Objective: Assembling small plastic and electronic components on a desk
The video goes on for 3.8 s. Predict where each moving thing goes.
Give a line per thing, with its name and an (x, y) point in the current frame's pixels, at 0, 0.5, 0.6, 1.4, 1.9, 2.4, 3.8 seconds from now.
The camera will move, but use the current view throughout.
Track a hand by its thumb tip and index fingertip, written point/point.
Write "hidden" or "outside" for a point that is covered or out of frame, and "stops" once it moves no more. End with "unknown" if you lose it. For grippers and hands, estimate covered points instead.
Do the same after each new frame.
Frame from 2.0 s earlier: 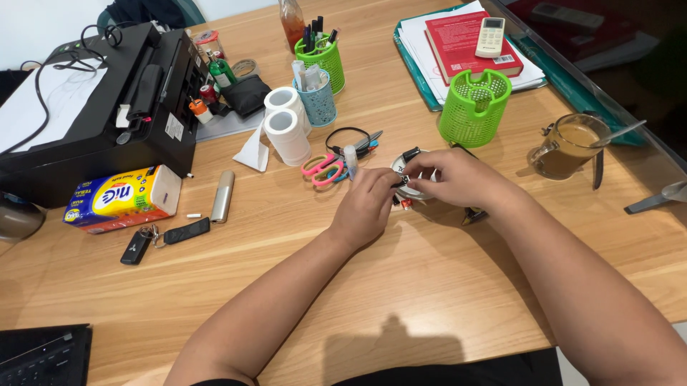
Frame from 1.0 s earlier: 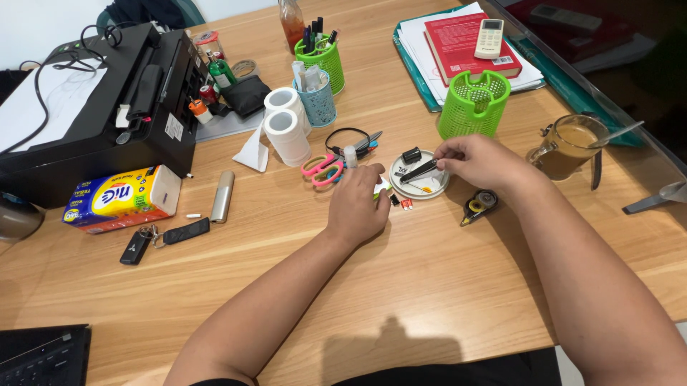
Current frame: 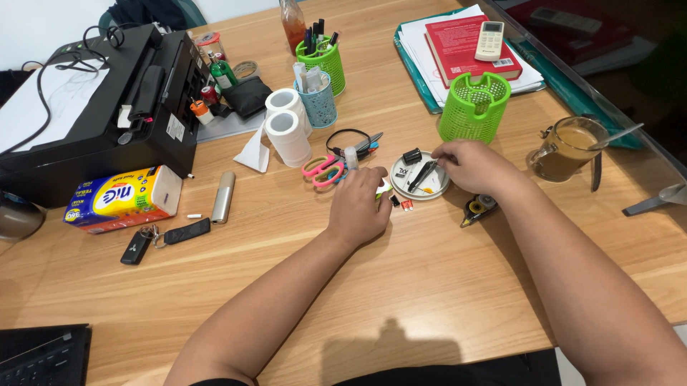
small lime-green and white packet: (383, 189) (383, 189) (383, 189) (408, 181) (438, 178) (433, 176) hidden
left hand: (384, 196)/(386, 175) (379, 203)/(379, 174) (377, 203)/(378, 173) (397, 197)/(397, 177) (402, 214)/(404, 194) (403, 215)/(406, 195) (391, 195)/(395, 188)
right hand: (442, 162)/(434, 156) (433, 177)/(422, 166) (433, 175)/(422, 163) (420, 185)/(410, 167) (453, 177)/(440, 164) (447, 175)/(436, 159) (411, 195)/(411, 189)

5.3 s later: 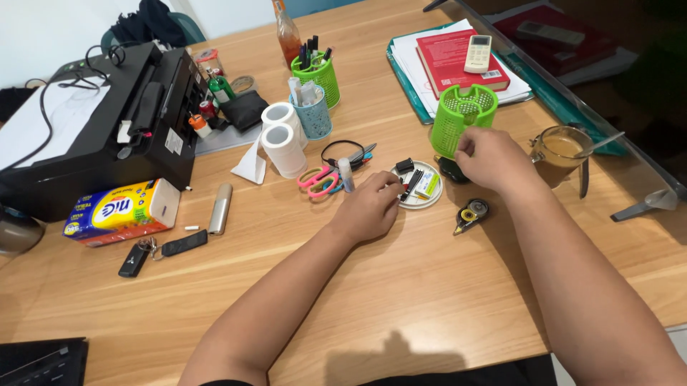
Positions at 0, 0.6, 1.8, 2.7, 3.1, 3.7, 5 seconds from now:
black correction tape dispenser: (453, 170) (436, 154) (396, 175) (400, 175) (406, 178) (407, 177) (401, 178)
left hand: (397, 201)/(404, 191) (406, 201)/(407, 186) (401, 195)/(401, 173) (402, 193)/(401, 187) (407, 191)/(396, 190) (412, 190)/(397, 194) (402, 189)/(398, 174)
right hand: (459, 157)/(461, 152) (433, 174)/(441, 150) unknown

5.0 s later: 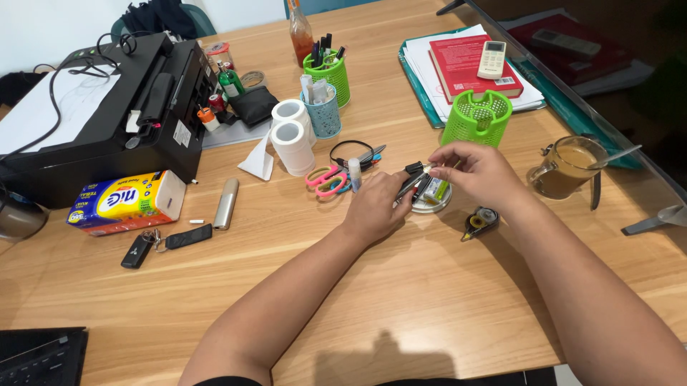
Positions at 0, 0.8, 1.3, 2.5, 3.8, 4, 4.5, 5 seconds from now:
black correction tape dispenser: (412, 182) (412, 176) (410, 176) (412, 187) (413, 187) (413, 188) (413, 189) (411, 168)
left hand: (411, 193)/(408, 178) (413, 189)/(407, 165) (408, 202)/(408, 150) (425, 221)/(414, 157) (424, 220)/(414, 158) (424, 217)/(414, 157) (419, 218)/(413, 161) (401, 186)/(406, 164)
right hand: (431, 173)/(430, 160) (408, 187)/(418, 152) (413, 179)/(423, 145) (420, 193)/(417, 156) (413, 204)/(417, 160) (413, 204)/(418, 160) (411, 202)/(417, 163) (427, 170)/(426, 139)

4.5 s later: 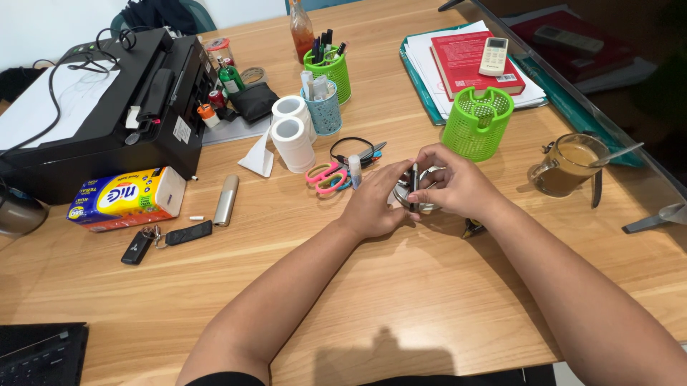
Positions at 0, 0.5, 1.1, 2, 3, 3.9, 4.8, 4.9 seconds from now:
black correction tape dispenser: (414, 187) (413, 165) (409, 184) (410, 187) (409, 181) (411, 185) stops
black and yellow correction tape dispenser: (472, 226) (472, 226) (472, 226) (434, 188) (432, 195) hidden hidden hidden
left hand: (420, 216)/(415, 158) (402, 183)/(407, 161) (412, 193)/(413, 172) (415, 196)/(415, 178) (420, 198)/(412, 161) (418, 194)/(412, 174) stops
right hand: (412, 199)/(418, 160) (428, 167)/(428, 135) (478, 213)/(466, 203) (444, 203)/(438, 186) (423, 172)/(430, 156) (430, 179)/(426, 172) (432, 178)/(427, 182) (437, 175)/(432, 181)

